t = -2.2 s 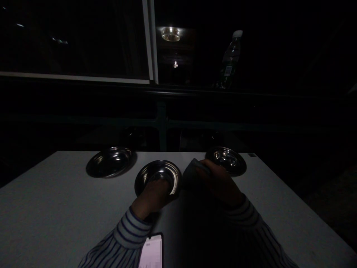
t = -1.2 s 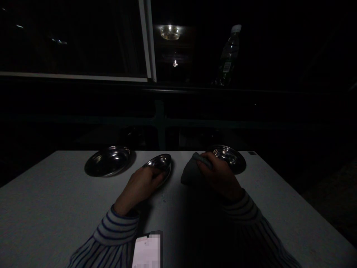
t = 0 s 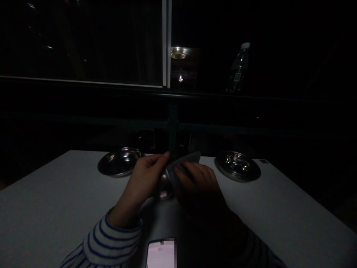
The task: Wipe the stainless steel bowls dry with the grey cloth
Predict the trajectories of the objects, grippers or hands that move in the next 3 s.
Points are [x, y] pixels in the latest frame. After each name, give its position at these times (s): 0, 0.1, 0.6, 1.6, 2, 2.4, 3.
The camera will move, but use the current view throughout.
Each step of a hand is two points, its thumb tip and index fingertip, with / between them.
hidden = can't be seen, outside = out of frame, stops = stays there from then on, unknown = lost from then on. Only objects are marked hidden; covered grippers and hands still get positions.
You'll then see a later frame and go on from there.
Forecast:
stainless steel bowl: [169, 179] [170, 178] [171, 187] [175, 183] [173, 181] [177, 182] [176, 183]
grey cloth: [184, 165] [185, 166] [187, 165] [189, 165] [186, 167] [196, 164] [196, 164]
left hand: [172, 154]/[173, 167] [173, 156]/[175, 168] [175, 160]/[175, 175] [176, 160]/[180, 175] [177, 160]/[179, 175] [170, 156]/[170, 179] [171, 155]/[172, 182]
right hand: [177, 190]/[174, 170] [177, 192]/[174, 173] [177, 189]/[173, 172] [186, 181]/[182, 166] [174, 203]/[166, 184] [194, 177]/[191, 162] [190, 181]/[187, 164]

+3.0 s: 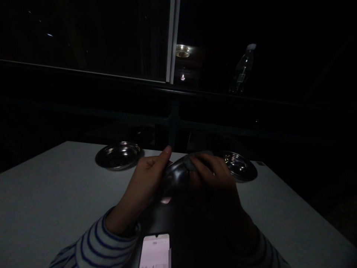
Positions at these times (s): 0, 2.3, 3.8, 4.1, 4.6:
stainless steel bowl: [176, 177] [172, 176] [176, 180] [179, 185] [176, 188]
grey cloth: [196, 160] hidden [194, 168] [198, 167] [197, 165]
left hand: [172, 150]/[172, 176] [167, 149]/[170, 161] [178, 155]/[176, 178] [174, 149]/[178, 181] [171, 148]/[180, 180]

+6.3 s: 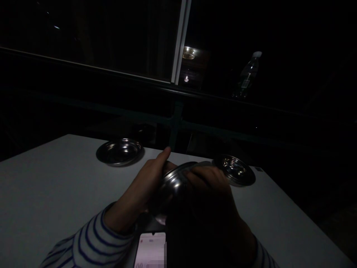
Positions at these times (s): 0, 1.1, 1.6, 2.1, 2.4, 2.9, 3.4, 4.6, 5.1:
stainless steel bowl: [173, 191] [175, 184] [174, 185] [175, 179] [176, 180] [176, 184] [176, 182] [178, 181] [180, 182]
grey cloth: [197, 167] [190, 170] [197, 168] [193, 172] [197, 167] [196, 168] [196, 171] [197, 170] [204, 165]
left hand: [172, 148]/[179, 179] [180, 161]/[177, 179] [179, 158]/[179, 174] [177, 154]/[179, 169] [180, 156]/[180, 172] [177, 152]/[184, 176] [178, 152]/[182, 179] [181, 155]/[173, 181] [183, 159]/[180, 176]
right hand: [187, 187]/[185, 176] [171, 202]/[169, 188] [195, 181]/[190, 169] [185, 189]/[182, 174] [184, 189]/[183, 172] [185, 188]/[183, 172] [173, 199]/[170, 188] [178, 198]/[173, 182] [193, 184]/[190, 170]

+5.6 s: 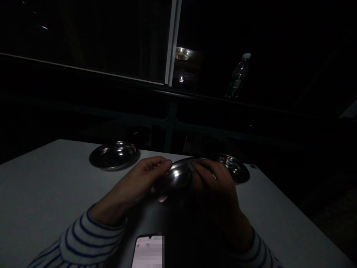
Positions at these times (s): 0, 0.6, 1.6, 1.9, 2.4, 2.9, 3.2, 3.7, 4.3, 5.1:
left hand: [173, 162]/[173, 173] [172, 157]/[170, 175] [174, 159]/[170, 175] [174, 160]/[169, 180] [171, 154]/[172, 181] [170, 153]/[167, 179] [172, 156]/[168, 180] [170, 155]/[166, 179] [170, 156]/[165, 178] [170, 155]/[166, 176]
right hand: [196, 174]/[192, 164] [195, 174]/[191, 160] [195, 176]/[191, 164] [176, 196]/[173, 179] [173, 198]/[167, 182] [194, 176]/[190, 163] [185, 185]/[182, 170] [178, 192]/[174, 176] [178, 191]/[175, 175] [193, 178]/[190, 164]

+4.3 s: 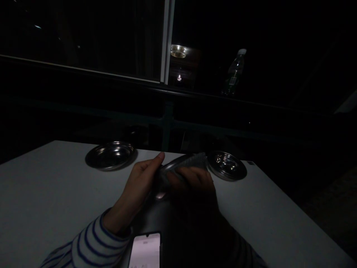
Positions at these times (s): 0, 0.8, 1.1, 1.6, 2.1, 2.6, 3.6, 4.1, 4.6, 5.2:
grey cloth: [187, 165] [190, 162] [189, 167] [191, 167] [195, 165] [198, 164] [196, 163] [189, 169] stops
left hand: [165, 154]/[161, 177] [165, 153]/[162, 175] [165, 156]/[163, 174] [167, 157]/[164, 175] [169, 160]/[160, 179] [168, 159]/[159, 177] [170, 159]/[165, 179] [163, 154]/[170, 179] [159, 152]/[170, 175] [169, 159]/[168, 172]
right hand: [173, 189]/[171, 173] [189, 176]/[186, 162] [172, 196]/[168, 177] [180, 193]/[175, 176] [184, 187]/[180, 173] [189, 183]/[184, 171] [187, 178]/[183, 165] [168, 194]/[163, 180] stops

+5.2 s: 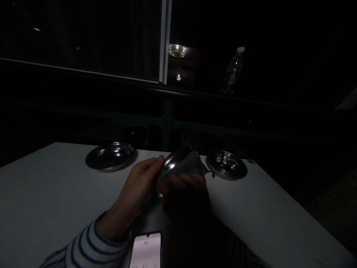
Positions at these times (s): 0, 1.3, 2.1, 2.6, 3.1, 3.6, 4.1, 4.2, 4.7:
stainless steel bowl: [173, 170] [175, 172] [174, 177] [174, 177] [174, 178] [174, 182] [172, 184] [174, 184] [173, 180]
grey cloth: [186, 167] [198, 158] [192, 167] [191, 164] [194, 161] [196, 161] [194, 165] [197, 161] [195, 163]
left hand: [168, 159]/[167, 172] [170, 165]/[176, 169] [170, 160]/[170, 177] [170, 160]/[170, 180] [167, 157]/[167, 180] [166, 155]/[169, 182] [166, 157]/[169, 180] [164, 156]/[167, 180] [162, 155]/[164, 178]
right hand: [167, 195]/[162, 182] [187, 178]/[185, 165] [175, 190]/[172, 174] [178, 188]/[174, 174] [184, 181]/[180, 170] [186, 178]/[183, 166] [170, 190]/[167, 174] [184, 178]/[180, 166] [183, 180]/[178, 169]

